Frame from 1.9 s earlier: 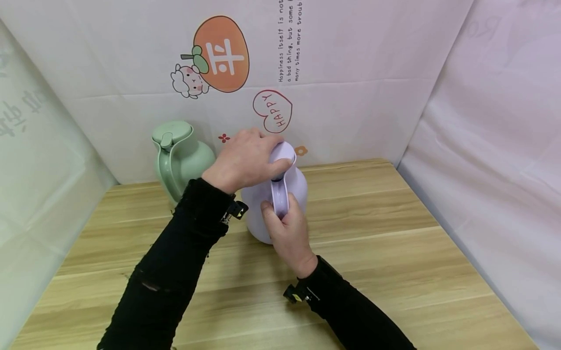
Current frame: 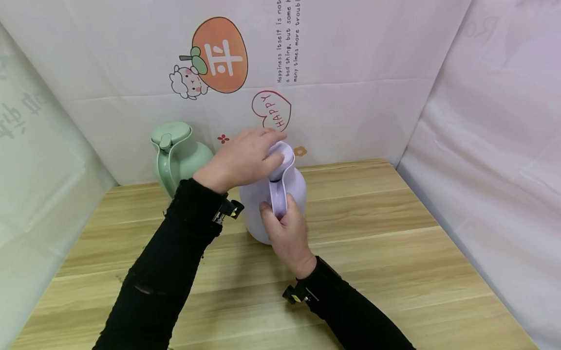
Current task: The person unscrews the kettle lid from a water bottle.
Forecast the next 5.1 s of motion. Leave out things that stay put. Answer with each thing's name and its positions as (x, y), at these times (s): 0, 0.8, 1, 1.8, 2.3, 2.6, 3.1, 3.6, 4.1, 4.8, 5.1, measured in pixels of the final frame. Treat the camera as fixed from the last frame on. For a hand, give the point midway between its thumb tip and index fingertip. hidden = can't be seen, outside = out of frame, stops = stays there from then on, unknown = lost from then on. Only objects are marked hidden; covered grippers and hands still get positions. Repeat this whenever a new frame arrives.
left hand: (289, 145) (288, 151) (287, 151) (286, 152) (284, 152) (282, 151) (277, 151) (274, 154) (272, 159) (273, 159) (285, 152)

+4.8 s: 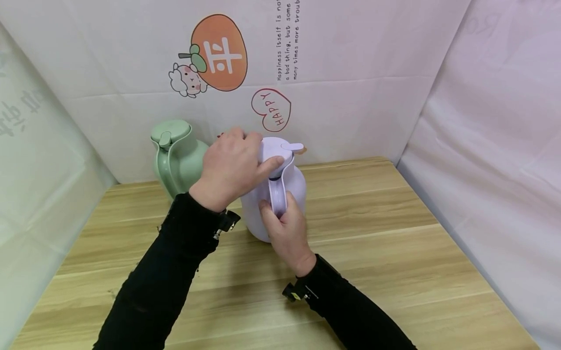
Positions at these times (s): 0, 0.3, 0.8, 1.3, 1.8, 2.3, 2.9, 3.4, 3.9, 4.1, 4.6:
left hand: (272, 158) (284, 150) (283, 150) (284, 151) (286, 153) (283, 155) (277, 161) (269, 163) (260, 164) stops

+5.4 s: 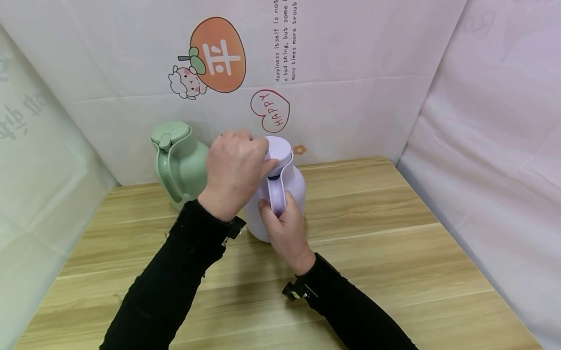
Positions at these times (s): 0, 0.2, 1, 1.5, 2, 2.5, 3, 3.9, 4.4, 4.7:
purple and white kettle lid: (275, 151) (276, 150) (278, 152) (277, 152) (277, 152) (276, 151) (276, 150) (259, 138) (234, 140) (226, 147)
left hand: (273, 158) (276, 156) (293, 144) (295, 146) (292, 152) (289, 152) (287, 150) (264, 122) (232, 126) (220, 131)

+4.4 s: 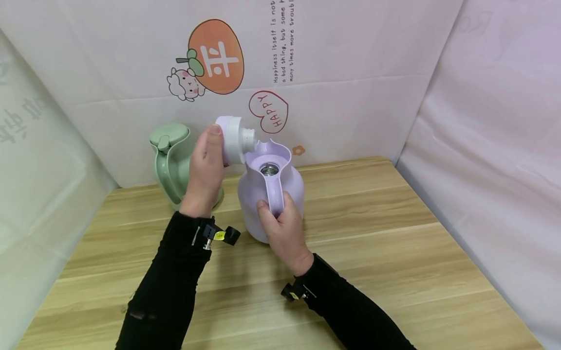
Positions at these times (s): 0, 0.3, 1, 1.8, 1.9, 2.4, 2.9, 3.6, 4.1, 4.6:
purple kettle: (271, 194) (270, 194) (272, 191) (282, 185) (285, 183) (292, 176) (295, 172) (298, 169) (300, 167) (301, 164)
purple and white kettle lid: (232, 141) (225, 148) (219, 173) (230, 191) (232, 192) (238, 193) (244, 195) (250, 194) (256, 192) (258, 191)
left hand: (230, 127) (218, 132) (212, 163) (224, 187) (225, 188) (233, 192) (238, 194) (245, 193) (249, 190) (263, 189)
right hand: (268, 202) (269, 203) (279, 198) (295, 186) (296, 184) (304, 175) (307, 171) (310, 168) (312, 165) (314, 163)

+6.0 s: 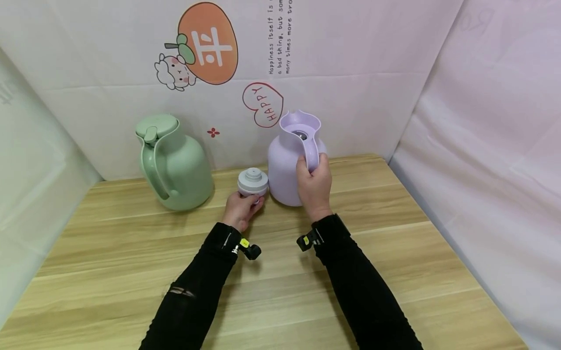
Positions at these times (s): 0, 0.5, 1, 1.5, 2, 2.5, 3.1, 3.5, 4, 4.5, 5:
left hand: (262, 193) (262, 196) (260, 199) (263, 203) (261, 205) (260, 204) (259, 204) (253, 205) (242, 199) (230, 208) (232, 210)
right hand: (310, 160) (311, 160) (311, 160) (311, 161) (310, 160) (310, 161) (311, 161) (309, 161) (307, 161) (288, 192) (267, 210)

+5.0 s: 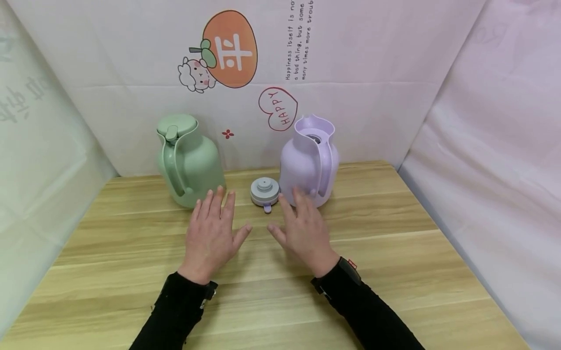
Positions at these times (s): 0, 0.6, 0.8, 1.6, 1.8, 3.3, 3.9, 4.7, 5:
left hand: (247, 209) (250, 216) (250, 216) (244, 208) (231, 200) (136, 170) (144, 167) (156, 163) (156, 162)
right hand: (280, 211) (278, 217) (278, 218) (272, 212) (266, 205) (230, 160) (225, 153) (222, 154) (220, 152)

